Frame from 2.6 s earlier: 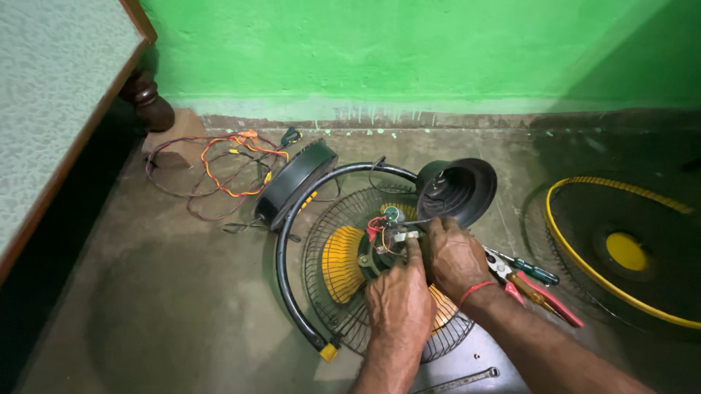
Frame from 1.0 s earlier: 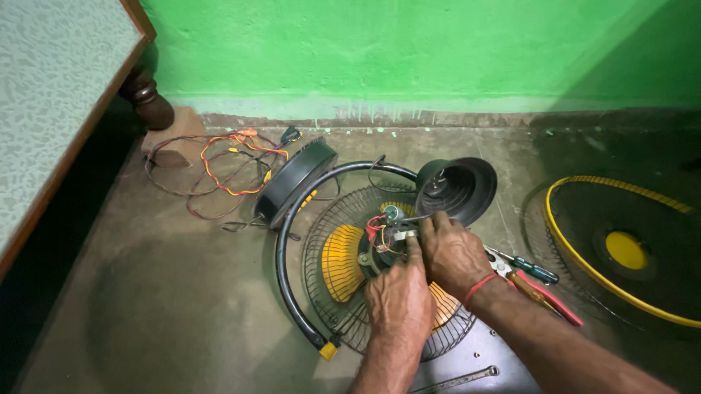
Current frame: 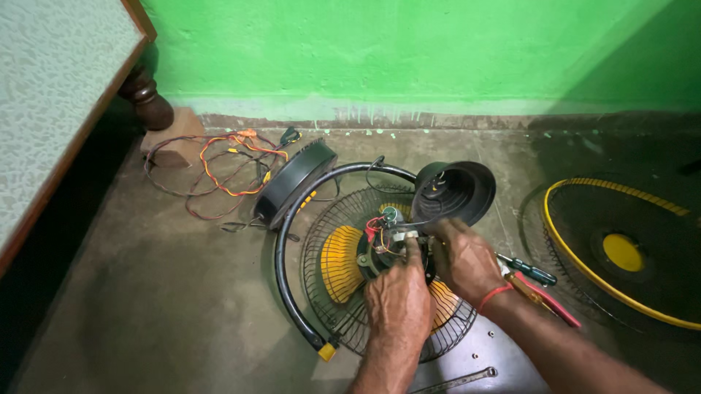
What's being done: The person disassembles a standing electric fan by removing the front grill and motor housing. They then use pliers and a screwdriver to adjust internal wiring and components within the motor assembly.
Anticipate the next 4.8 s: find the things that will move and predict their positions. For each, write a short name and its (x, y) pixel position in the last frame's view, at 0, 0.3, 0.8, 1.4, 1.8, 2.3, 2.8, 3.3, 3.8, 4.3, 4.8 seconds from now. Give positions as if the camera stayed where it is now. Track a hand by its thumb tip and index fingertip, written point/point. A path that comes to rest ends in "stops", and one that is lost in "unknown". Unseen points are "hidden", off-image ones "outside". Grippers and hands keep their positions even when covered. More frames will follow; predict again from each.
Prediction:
right hand: (436, 242)/(431, 232) (425, 245)/(429, 237) (415, 240)/(432, 235) (433, 238)/(435, 233) (425, 245)/(428, 234) (416, 242)/(428, 229) (415, 239)/(432, 236) (428, 230)/(439, 244) (438, 249)/(434, 232) (426, 245)/(424, 234) (428, 245)/(426, 234)

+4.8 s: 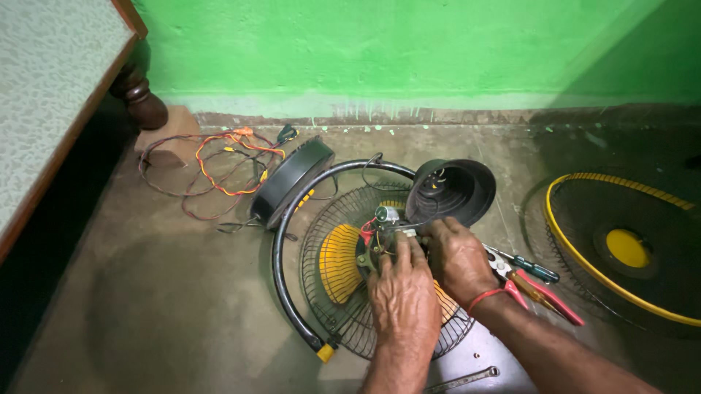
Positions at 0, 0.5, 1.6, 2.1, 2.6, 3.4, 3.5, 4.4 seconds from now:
left hand: (418, 283)/(406, 238) (418, 280)/(407, 237) (369, 261)/(366, 251) (382, 251)/(374, 246) (377, 251)/(374, 247) (322, 257)/(295, 252) (311, 268)/(268, 273) (296, 280)/(303, 290)
right hand: (427, 244)/(425, 233) (426, 248)/(428, 233) (426, 241)/(431, 232) (427, 245)/(432, 242) (427, 245)/(431, 242) (443, 251)/(447, 246) (449, 263)/(453, 255) (452, 288)/(479, 259)

